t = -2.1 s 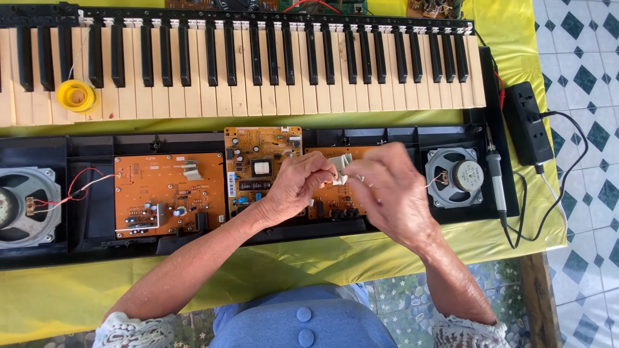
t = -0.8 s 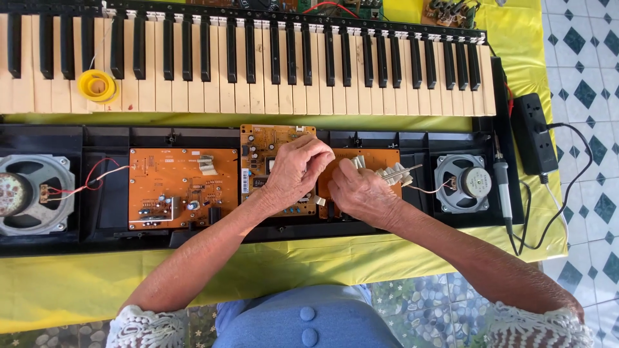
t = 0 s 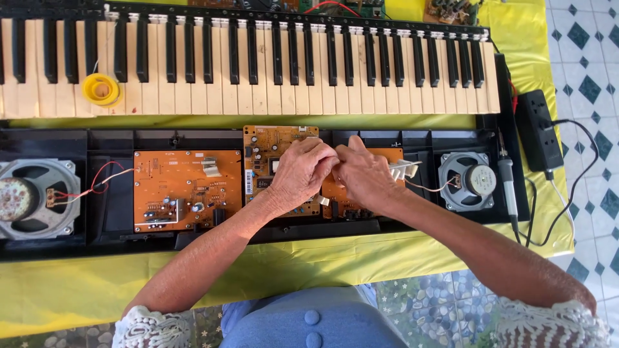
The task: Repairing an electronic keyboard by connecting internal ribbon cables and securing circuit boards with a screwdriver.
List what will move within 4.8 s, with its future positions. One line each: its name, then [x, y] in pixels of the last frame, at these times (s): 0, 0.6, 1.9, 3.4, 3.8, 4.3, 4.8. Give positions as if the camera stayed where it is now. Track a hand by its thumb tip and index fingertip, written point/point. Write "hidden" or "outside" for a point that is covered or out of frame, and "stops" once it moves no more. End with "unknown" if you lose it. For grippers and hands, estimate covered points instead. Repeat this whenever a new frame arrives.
thin metal screwdriver: [395, 167] [396, 167] [391, 160] [391, 160] [389, 160] [373, 179] [407, 216]
left hand: [335, 155]/[332, 162] [332, 154]/[334, 158] [342, 209]/[336, 190] [335, 207]/[331, 194] [336, 207]/[331, 194] [336, 190]/[331, 191] [337, 184]/[337, 180]
right hand: [346, 180]/[346, 186] [340, 182]/[348, 169] [342, 174]/[344, 173] [338, 181]/[342, 170] [341, 184]/[346, 173] [344, 170]/[348, 177] [394, 220]/[390, 211]

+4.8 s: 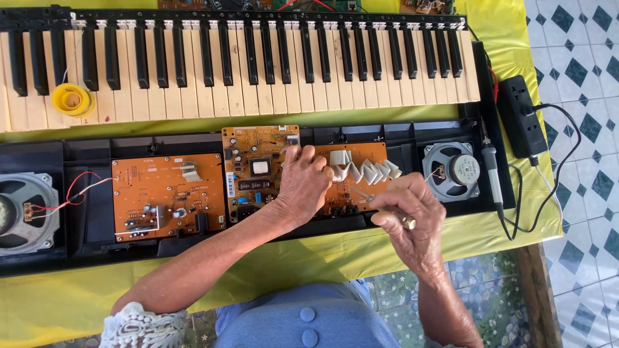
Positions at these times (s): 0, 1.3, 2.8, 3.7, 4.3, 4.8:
thin metal screwdriver: [389, 210] [405, 176] [389, 155] [362, 133] [351, 132] [351, 134]
left hand: [323, 181]/[323, 177] [326, 181]/[321, 174] [333, 163]/[330, 137] [318, 227]/[313, 202] stops
right hand: [375, 215]/[372, 205] [338, 185]/[335, 152] [331, 163]/[335, 166] [329, 173]/[329, 172] [329, 184]/[332, 177] [331, 181]/[332, 177]

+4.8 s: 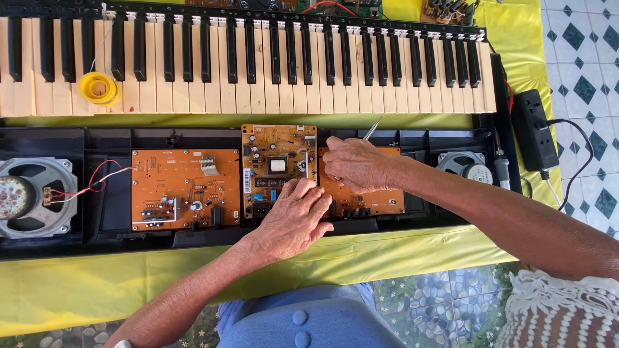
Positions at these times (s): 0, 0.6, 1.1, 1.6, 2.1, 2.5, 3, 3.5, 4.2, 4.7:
thin metal screwdriver: [367, 136] [365, 139] [374, 144] stops
left hand: [332, 226]/[328, 201] [332, 225]/[327, 199] [334, 225]/[328, 198] [341, 229]/[329, 197] [345, 226]/[331, 190] stops
right hand: [343, 182]/[346, 178] [349, 191]/[342, 179] [343, 180]/[346, 178] [339, 174]/[343, 172] stops

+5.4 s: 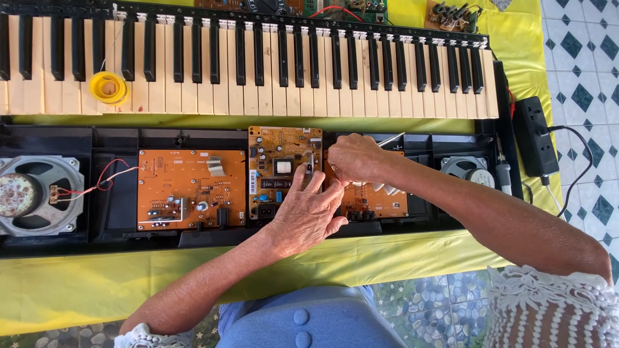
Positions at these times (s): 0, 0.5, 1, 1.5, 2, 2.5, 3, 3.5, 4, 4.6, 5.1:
thin metal screwdriver: [383, 143] [363, 185] [441, 224] [419, 224] [397, 201] [399, 182] [413, 160] [401, 141] [402, 137] [406, 141] [400, 138]
left hand: [346, 222]/[334, 192] [344, 213]/[331, 194] [344, 183]/[345, 180] [342, 180]/[342, 178] [341, 179]/[341, 174] [380, 160]/[374, 160] [329, 138]/[330, 139] [326, 127]/[324, 131] [322, 129]/[323, 134] [317, 142]/[319, 143] [319, 140]/[320, 142]
right hand: [344, 178]/[339, 172] [334, 177]/[337, 186] [412, 208]/[404, 210] [398, 201]/[394, 206] [379, 180]/[377, 183] [374, 156]/[375, 158] [371, 142]/[368, 145] [347, 143]/[353, 141] [342, 141]/[349, 138] [352, 140]/[354, 138] [351, 141]/[355, 140]

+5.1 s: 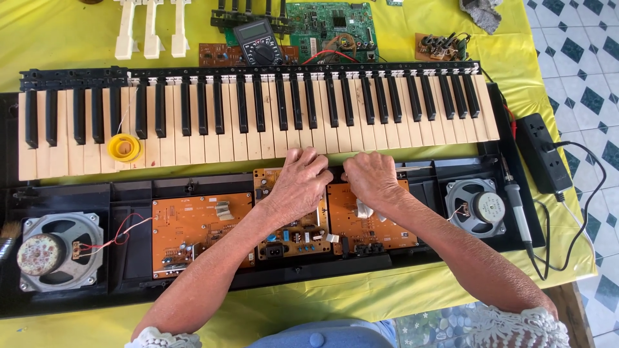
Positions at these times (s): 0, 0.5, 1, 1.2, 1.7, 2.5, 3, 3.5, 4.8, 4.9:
thin metal screwdriver: [401, 170] [407, 172] [404, 164] [402, 168] [396, 172] [410, 185] [414, 193] [446, 207] [433, 280] [431, 279]
left hand: [321, 180]/[323, 182] [322, 179]/[322, 183] [322, 179]/[321, 184] [322, 180]/[322, 184] [326, 178]/[323, 183] [346, 185]/[351, 191] [347, 189]/[355, 193] [339, 248]/[341, 222] [331, 246]/[340, 182] [330, 244]/[341, 182]
right hand: [353, 177]/[357, 174] [350, 180]/[359, 177] [353, 179]/[362, 175] [355, 179]/[361, 176] [357, 176]/[359, 172] [352, 183]/[354, 192] [354, 193]/[353, 199] [378, 219]/[373, 223] [397, 249]/[401, 253] [392, 247]/[395, 252]

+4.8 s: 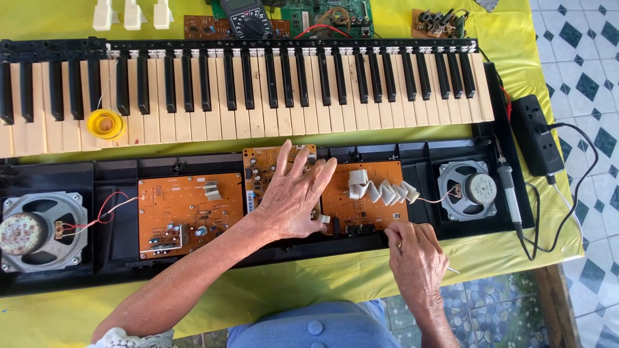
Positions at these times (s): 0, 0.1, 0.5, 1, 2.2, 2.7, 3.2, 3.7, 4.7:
thin metal screwdriver: [424, 257] [422, 256] [415, 207] [384, 184] [359, 198] [334, 138] [357, 149] [369, 162] [419, 173]
left hand: [323, 225]/[332, 158] [322, 223]/[333, 158] [352, 187]/[364, 179] [321, 156]/[326, 159] [315, 157]/[317, 157] [313, 157]/[316, 156] [311, 161]/[318, 162] [324, 179]/[322, 176] [326, 178]/[322, 177]
right hand: [389, 228]/[393, 232] [384, 226]/[387, 230] [358, 186]/[355, 185] [357, 179]/[359, 163] [331, 193]/[329, 190] [324, 147]/[327, 142] [342, 155]/[348, 145] [355, 168]/[362, 158] [409, 173]/[418, 168]

